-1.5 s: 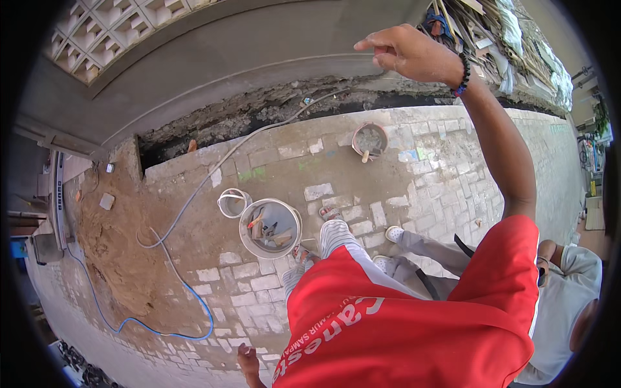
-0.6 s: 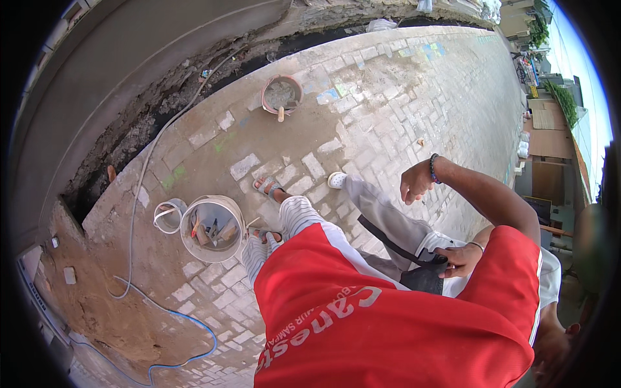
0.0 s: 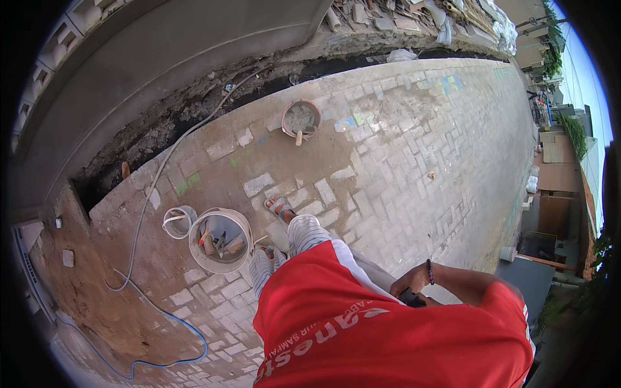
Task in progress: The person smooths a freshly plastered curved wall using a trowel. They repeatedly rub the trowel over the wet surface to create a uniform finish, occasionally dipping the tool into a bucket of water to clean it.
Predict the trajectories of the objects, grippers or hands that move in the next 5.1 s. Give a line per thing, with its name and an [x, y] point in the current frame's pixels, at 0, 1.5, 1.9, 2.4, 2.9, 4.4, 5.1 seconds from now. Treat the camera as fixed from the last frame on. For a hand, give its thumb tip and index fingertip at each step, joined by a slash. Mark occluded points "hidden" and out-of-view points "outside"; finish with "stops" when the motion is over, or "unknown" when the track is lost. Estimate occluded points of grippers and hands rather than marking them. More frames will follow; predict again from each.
left hand: [245, 330]/[242, 323] [279, 382]/[281, 377] [261, 372]/[260, 366] [248, 328]/[240, 317] [246, 302]/[235, 295] [294, 264]/[284, 260] [322, 240]/[293, 215]
right hand: [402, 309]/[397, 311] [393, 221]/[394, 238] [363, 221]/[366, 235] [331, 212]/[336, 224] [316, 212]/[315, 219] [311, 258]/[308, 251] [318, 242]/[288, 205]

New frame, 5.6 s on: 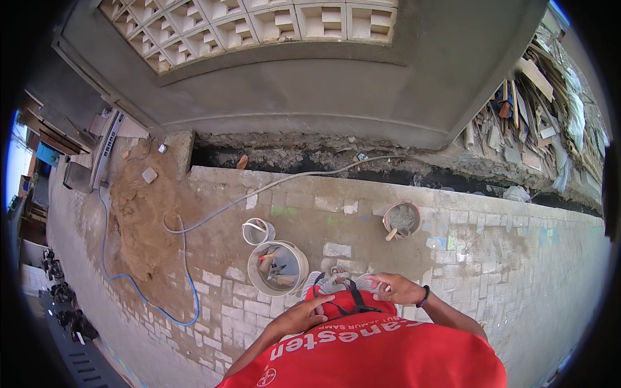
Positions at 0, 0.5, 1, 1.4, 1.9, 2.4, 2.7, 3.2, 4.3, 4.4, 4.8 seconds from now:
small grey rectangular smoothing trowel: [162, 148] [162, 148] [162, 148] [162, 148] [162, 148] [162, 148] [162, 148] [162, 148] [163, 149] [154, 148] [137, 137]
left hand: [325, 320]/[329, 293] [303, 265]/[296, 256] [311, 251]/[309, 251] [317, 247]/[313, 245] [250, 218]/[249, 210] [210, 204]/[212, 203] [184, 190]/[184, 193] [150, 155]/[152, 156] [167, 151]/[166, 153] [153, 151]/[161, 152] [140, 140]/[146, 142]
right hand: [376, 298]/[365, 277] [402, 244]/[400, 226] [451, 209]/[448, 208] [367, 122]/[359, 120] [265, 155]/[264, 160] [210, 148]/[211, 151] [202, 128]/[201, 132] [229, 122]/[232, 122] [166, 165]/[174, 170] [164, 161]/[171, 163] [141, 147]/[145, 143]

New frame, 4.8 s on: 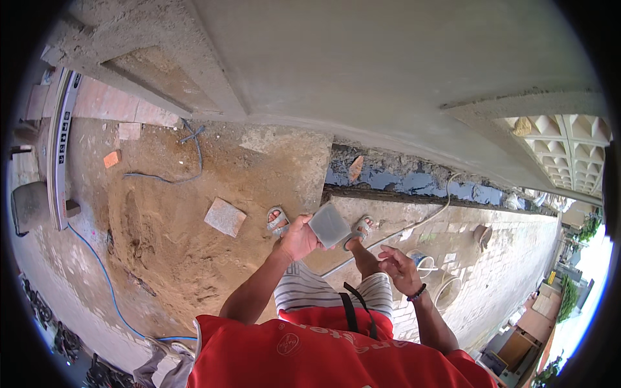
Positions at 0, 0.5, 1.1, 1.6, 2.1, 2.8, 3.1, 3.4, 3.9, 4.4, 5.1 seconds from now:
small grey rectangular smoothing trowel: [329, 225] [410, 290] [449, 295] [491, 263] [517, 258] [526, 268] [484, 255] [513, 259] [493, 254] [490, 232] [497, 174]
left hand: [309, 216]/[331, 219] [416, 276]/[417, 278] [458, 280]/[447, 288] [501, 256]/[494, 254] [513, 239]/[507, 237] [500, 226]/[490, 223] [530, 244]/[522, 239] [493, 234]/[488, 223] [497, 228]/[492, 217] [533, 167]/[543, 158] [539, 165]/[553, 162]
right hand: [384, 264]/[383, 248] [422, 280]/[437, 261] [454, 303]/[446, 290] [487, 273]/[482, 264] [517, 263]/[513, 254] [524, 267]/[522, 264] [487, 254]/[481, 252] [512, 264]/[510, 256] [494, 254]/[489, 251] [490, 234]/[486, 230] [496, 173]/[497, 178]

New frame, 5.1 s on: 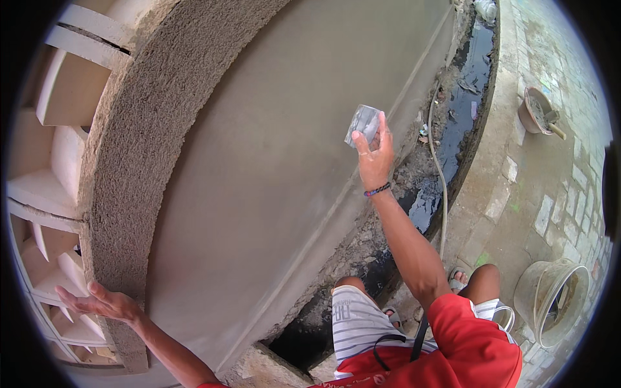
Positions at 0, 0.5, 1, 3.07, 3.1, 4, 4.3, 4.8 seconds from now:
small grey rectangular smoothing trowel: [363, 127] [360, 141] [319, 171] [322, 114] [310, 127] [291, 152] [272, 155] [327, 139]
left hand: [88, 281]/[57, 285] [87, 281]/[55, 285] [89, 275]/[54, 273] [94, 260]/[63, 253] stops
right hand: [356, 136]/[382, 116] [345, 153]/[364, 132] [319, 176]/[336, 149] [319, 140]/[335, 112] [308, 153]/[320, 124] [295, 168]/[303, 140] [276, 180]/[278, 153] [318, 145]/[331, 117]

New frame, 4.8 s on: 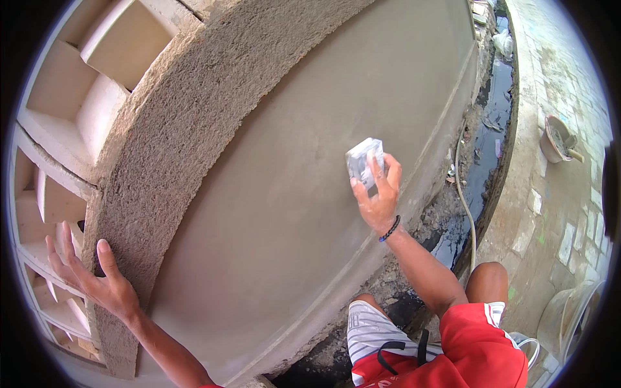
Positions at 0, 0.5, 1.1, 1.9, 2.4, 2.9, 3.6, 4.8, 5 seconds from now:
small grey rectangular smoothing trowel: [366, 163] [318, 113] [344, 97] [332, 83] [333, 72] [323, 108] [359, 173] [370, 149] [355, 223]
right hand: [356, 169]/[372, 141] [312, 148]/[324, 107] [320, 127]/[333, 88] [317, 114]/[318, 72] [321, 108]/[330, 67] [316, 136]/[318, 97] [354, 183]/[364, 158] [352, 182]/[373, 157] [342, 229]/[361, 207]

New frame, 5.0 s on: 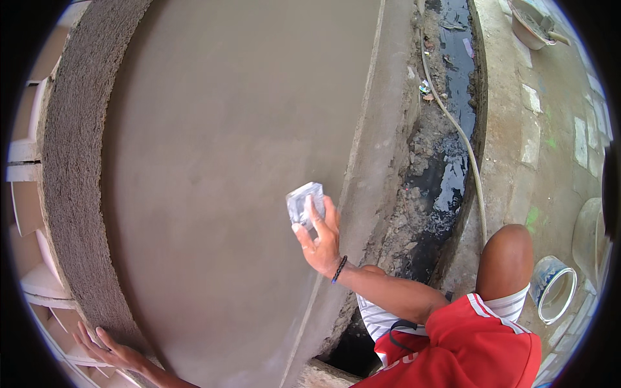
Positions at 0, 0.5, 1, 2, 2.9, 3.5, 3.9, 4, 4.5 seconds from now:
small grey rectangular smoothing trowel: [307, 206] [267, 192] [303, 125] [338, 179] [355, 127] [363, 188] [355, 112] [348, 151] [332, 150]
right hand: [296, 217]/[304, 187] [273, 207]/[276, 171] [291, 161]/[308, 126] [328, 190]/[346, 170] [350, 135]/[367, 120] [359, 198]/[372, 176] [350, 123]/[368, 108] [340, 163]/[359, 143] [316, 171]/[335, 141]

